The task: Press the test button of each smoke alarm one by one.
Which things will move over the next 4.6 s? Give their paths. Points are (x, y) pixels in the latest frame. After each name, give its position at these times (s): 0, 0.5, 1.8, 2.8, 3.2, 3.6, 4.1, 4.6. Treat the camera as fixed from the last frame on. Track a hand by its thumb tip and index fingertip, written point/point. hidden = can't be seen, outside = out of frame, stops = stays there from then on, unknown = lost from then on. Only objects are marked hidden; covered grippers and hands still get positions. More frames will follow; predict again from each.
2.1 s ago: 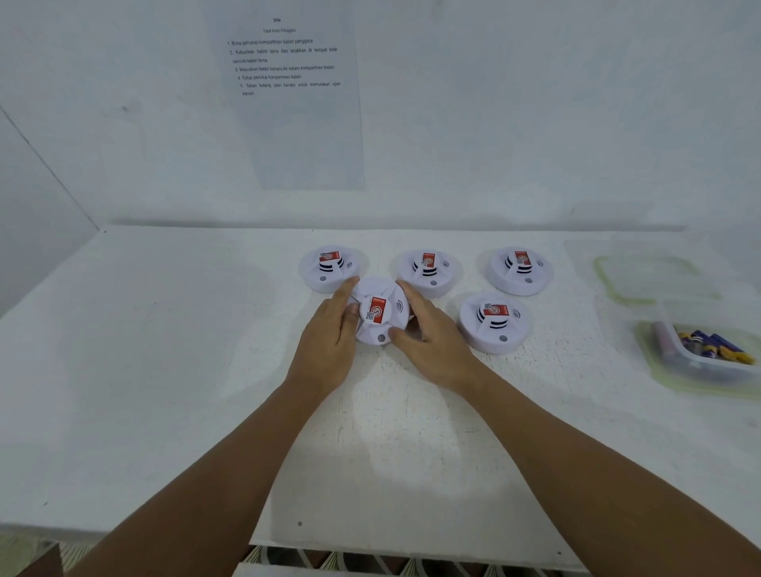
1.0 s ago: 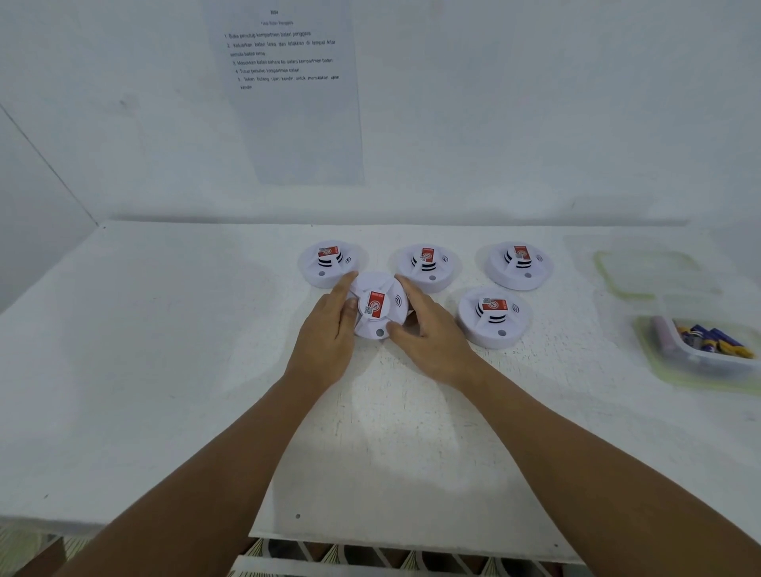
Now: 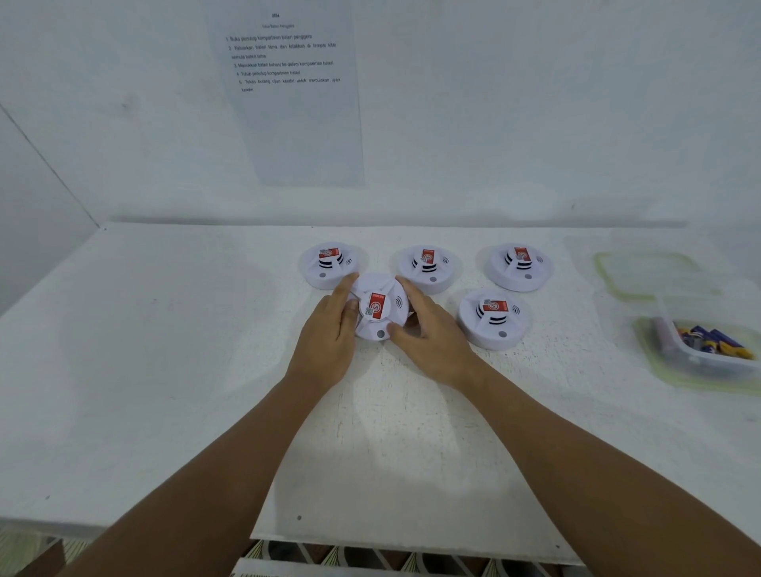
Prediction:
white round smoke alarm: (378, 307) (379, 307) (378, 323) stops
white round smoke alarm: (329, 263) (329, 263) (329, 263) (340, 250) (347, 246) (297, 255) (279, 255) (307, 242)
white alarm mounting plate: hidden hidden hidden hidden hidden (351, 262) (350, 266) (341, 229)
left hand: (350, 300)/(350, 274) (350, 301)/(350, 274) (323, 276)/(324, 267) (313, 244)/(309, 245) (327, 239)/(324, 238) (301, 225)/(306, 245) (261, 227)/(298, 247) (295, 214)/(330, 223)
right hand: (386, 327)/(391, 279) (384, 327)/(388, 281) (393, 275)/(387, 254) (353, 253)/(355, 261) (352, 242)/(362, 235) (353, 250)/(343, 224) (365, 277)/(367, 264) (333, 251)/(344, 219)

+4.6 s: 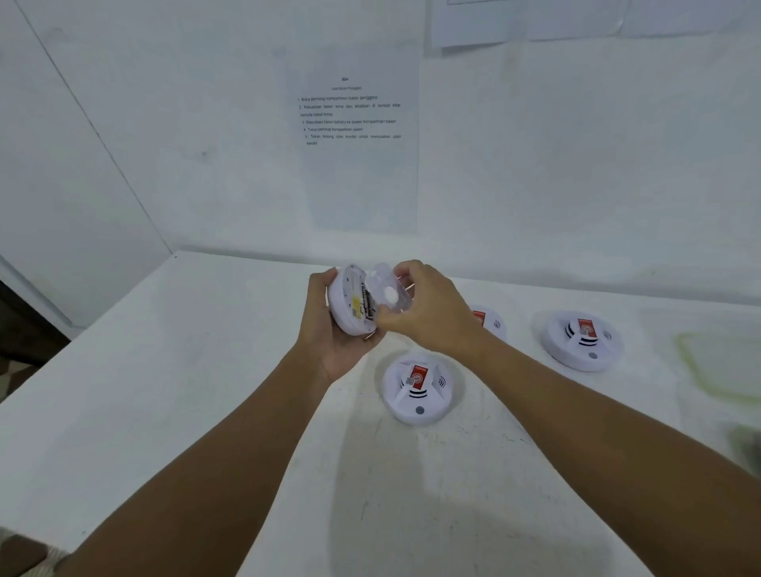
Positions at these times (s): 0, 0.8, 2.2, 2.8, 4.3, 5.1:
white round smoke alarm: (352, 300) (399, 308) (428, 315) (428, 310) (462, 306) (464, 305)
white alarm mounting plate: (388, 290) (412, 307) (444, 316) (444, 311) hidden hidden
left hand: (343, 272)/(377, 280) (394, 279)/(439, 292) (430, 277)/(467, 294) (421, 274)/(458, 289) (437, 300)/(442, 287) (441, 300)/(442, 286)
right hand: (378, 313)/(392, 277) (411, 327)/(391, 293) (437, 335)/(433, 282) (436, 331)/(440, 274) (467, 341)/(472, 280) (466, 342)/(478, 274)

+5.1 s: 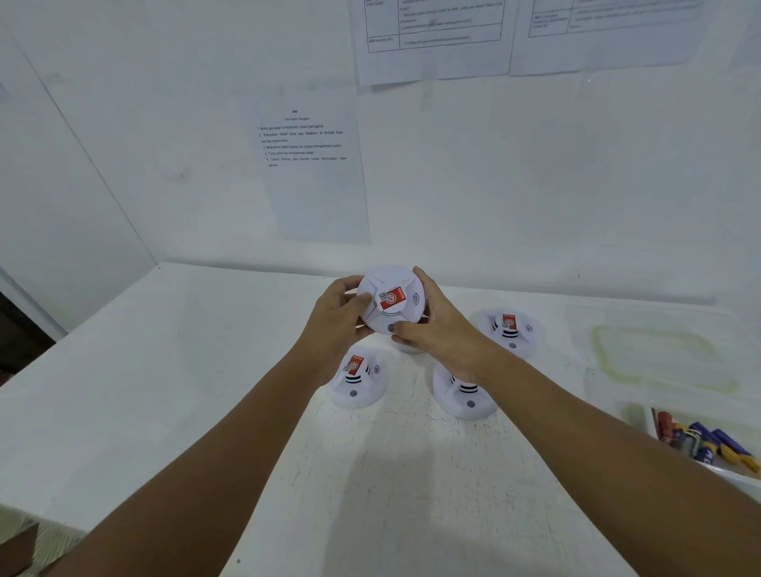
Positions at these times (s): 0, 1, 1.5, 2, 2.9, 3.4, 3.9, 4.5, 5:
white round smoke alarm: (391, 300) (395, 298) (396, 295) (394, 295) (389, 295) (386, 295) (382, 297) (346, 290) (321, 307)
left hand: (366, 294)/(370, 283) (371, 293)/(376, 282) (372, 292)/(375, 281) (370, 292)/(371, 281) (365, 293)/(369, 281) (361, 292)/(366, 281) (359, 296)/(361, 283) (326, 284)/(329, 273) (311, 302)/(316, 298)
right hand: (389, 331)/(406, 274) (395, 326)/(414, 269) (400, 317)/(413, 271) (397, 315)/(409, 272) (392, 316)/(406, 274) (390, 315)/(403, 273) (387, 318)/(400, 277) (351, 308)/(365, 276) (321, 319)/(349, 304)

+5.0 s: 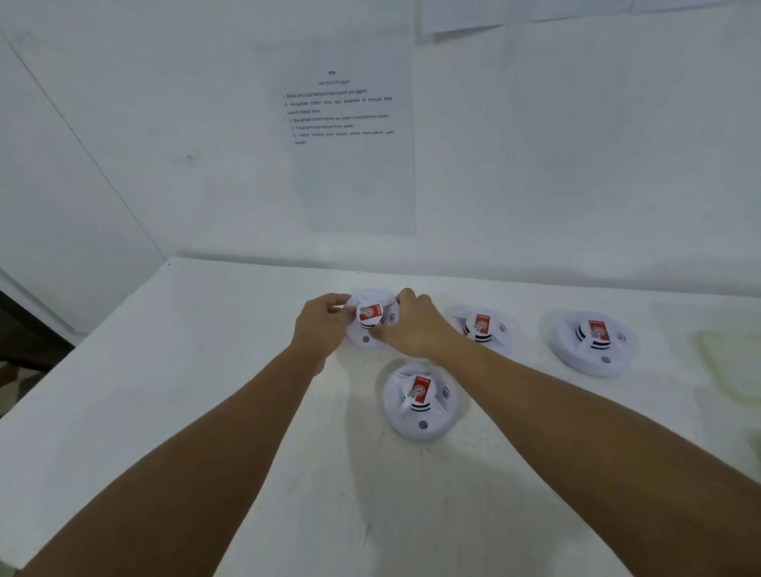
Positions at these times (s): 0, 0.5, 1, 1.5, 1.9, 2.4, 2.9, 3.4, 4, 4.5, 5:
white round smoke alarm: (480, 332) (480, 332) (483, 335) (480, 313) (489, 307) (504, 308) (501, 312) (498, 309) (495, 310) (492, 309) (487, 309)
left hand: (354, 308)/(358, 302) (363, 278)/(362, 272) (446, 313)/(441, 329) (453, 297)/(448, 297) (457, 292)/(462, 277) (473, 293)/(483, 273) (474, 297)/(483, 277) (472, 294)/(480, 273) (466, 294)/(475, 273) (463, 297)/(469, 274) (460, 296)/(463, 274)
right hand: (369, 328)/(397, 307) (383, 297)/(403, 288) (514, 329)/(522, 336) (497, 324)/(497, 326) (491, 340)/(504, 286) (510, 347)/(516, 280) (511, 352)/(521, 280) (506, 350)/(519, 276) (502, 344)/(521, 272) (501, 345)/(515, 275) (501, 343)/(513, 273)

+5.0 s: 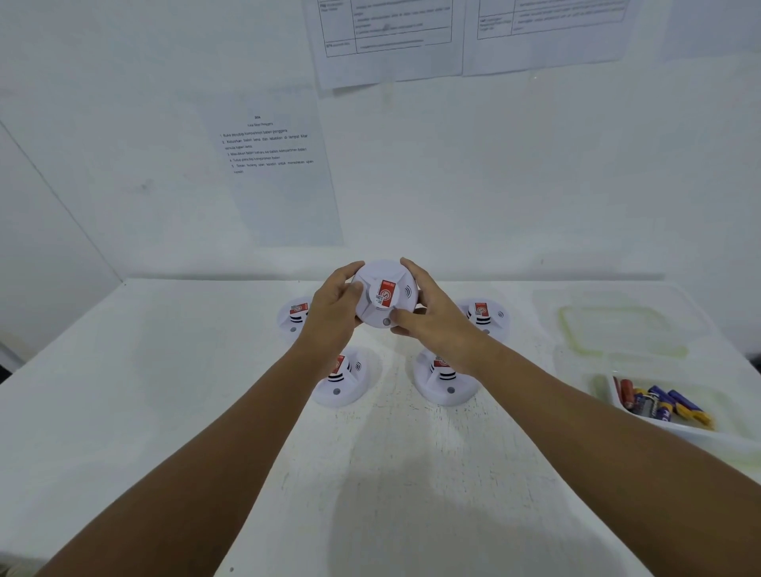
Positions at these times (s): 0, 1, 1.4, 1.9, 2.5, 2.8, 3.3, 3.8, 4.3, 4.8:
white round smoke alarm: (385, 294) (389, 283) (390, 280) (390, 279) (387, 310) (386, 317) (376, 312) stops
white round smoke alarm: (483, 316) (483, 316) (483, 316) (483, 316) (483, 316) (483, 316) (483, 316) (481, 319) (473, 282) (465, 282)
left hand: (356, 282)/(362, 266) (362, 272)/(367, 259) (362, 269)/(368, 255) (362, 270)/(369, 256) (370, 297)/(372, 296) (368, 304)/(368, 302) (444, 288)/(439, 286) (450, 312)/(440, 325) (448, 278)/(450, 268) (442, 279)/(443, 268)
right hand: (388, 316)/(399, 263) (391, 306)/(402, 257) (391, 301)/(401, 254) (392, 300)/(401, 256) (389, 325)/(403, 307) (383, 325)/(404, 330) (478, 293)/(483, 278) (494, 324)/(498, 321) (476, 301)/(491, 275) (464, 304)/(470, 259)

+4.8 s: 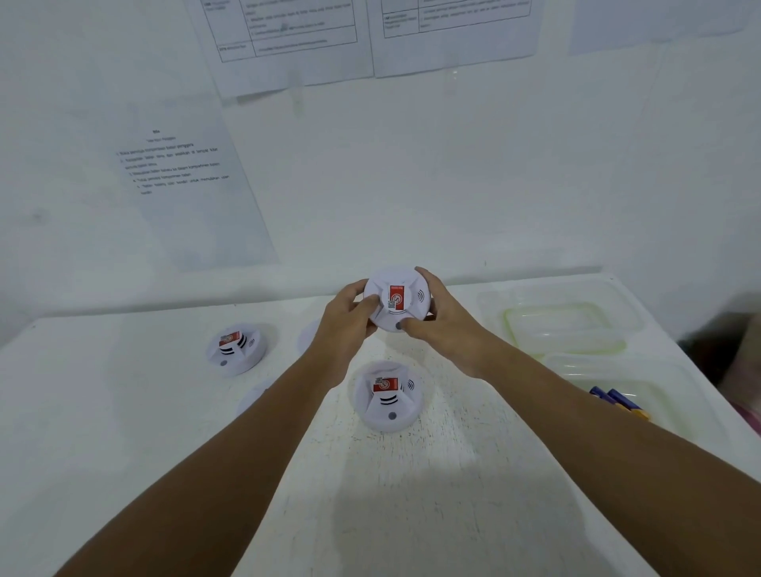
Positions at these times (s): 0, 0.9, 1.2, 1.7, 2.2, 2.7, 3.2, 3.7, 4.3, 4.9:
white round smoke alarm: (396, 299) (392, 298) (392, 299) (398, 297) (402, 292) (401, 291) (399, 294) (402, 295) (405, 295) (415, 294)
left hand: (375, 296)/(378, 283) (371, 294)/(376, 279) (372, 295)/(376, 279) (376, 294)/(380, 280) (380, 290)/(383, 275) (378, 288)/(380, 274) (377, 292)/(380, 278) (380, 292)/(381, 278) (383, 291)/(384, 278) (394, 287)/(399, 272)
right hand: (399, 322)/(401, 272) (394, 322)/(397, 274) (397, 325)/(397, 277) (401, 322)/(417, 269) (400, 317)/(413, 270) (401, 314)/(415, 265) (397, 317)/(410, 270) (400, 316)/(414, 268) (403, 318)/(420, 265) (420, 315)/(424, 270)

